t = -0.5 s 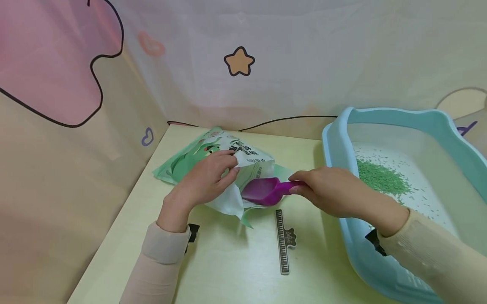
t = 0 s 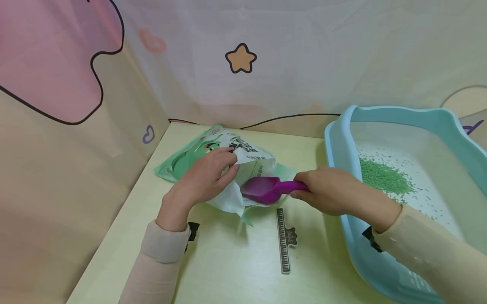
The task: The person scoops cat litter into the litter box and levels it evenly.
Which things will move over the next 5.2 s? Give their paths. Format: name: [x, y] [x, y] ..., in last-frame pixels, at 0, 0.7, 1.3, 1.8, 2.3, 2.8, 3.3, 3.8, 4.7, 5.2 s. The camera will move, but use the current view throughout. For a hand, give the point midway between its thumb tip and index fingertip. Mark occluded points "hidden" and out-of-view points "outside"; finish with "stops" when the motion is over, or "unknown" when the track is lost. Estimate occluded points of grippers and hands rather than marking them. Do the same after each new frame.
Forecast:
purple plastic litter scoop: [272, 189] [253, 178] [250, 171] [248, 171] hidden hidden hidden hidden [249, 172] [255, 175]
right hand: [294, 194] [276, 179] [268, 178] [255, 178] [240, 174] [242, 179] [241, 178] [237, 174] [257, 180] [268, 190]

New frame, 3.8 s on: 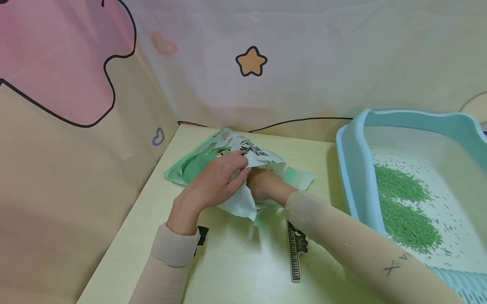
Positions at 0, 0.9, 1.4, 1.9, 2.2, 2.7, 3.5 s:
purple plastic litter scoop: hidden [259, 176] [264, 179] [270, 180] [276, 180] [286, 188] hidden
right hand: [246, 177] [266, 184] [277, 195] [293, 197] [303, 197] [316, 206] unknown

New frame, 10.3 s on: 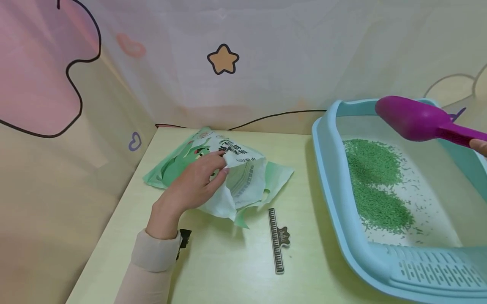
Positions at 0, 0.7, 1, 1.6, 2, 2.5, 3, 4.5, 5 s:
purple plastic litter scoop: hidden [369, 154] [326, 177] [299, 184] [292, 191] [278, 179] [258, 174] [232, 166] hidden

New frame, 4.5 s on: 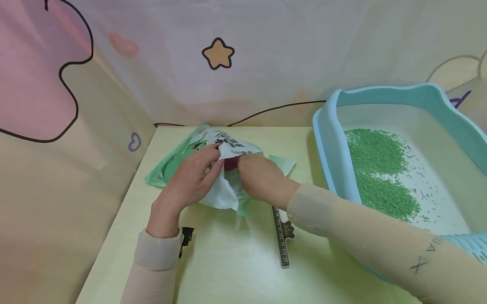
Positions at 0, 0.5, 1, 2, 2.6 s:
purple plastic litter scoop: [232, 163] hidden hidden [239, 171] [257, 169]
right hand: [247, 171] [237, 167] [231, 164] [261, 177] [288, 182]

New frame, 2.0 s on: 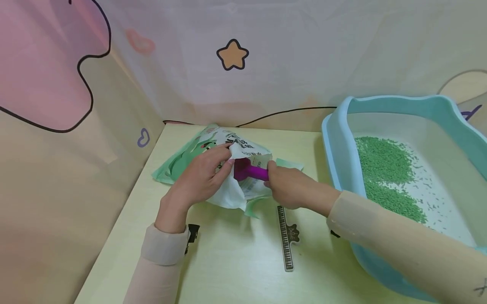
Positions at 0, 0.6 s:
purple plastic litter scoop: [248, 171] [267, 170]
right hand: [270, 179] [298, 185]

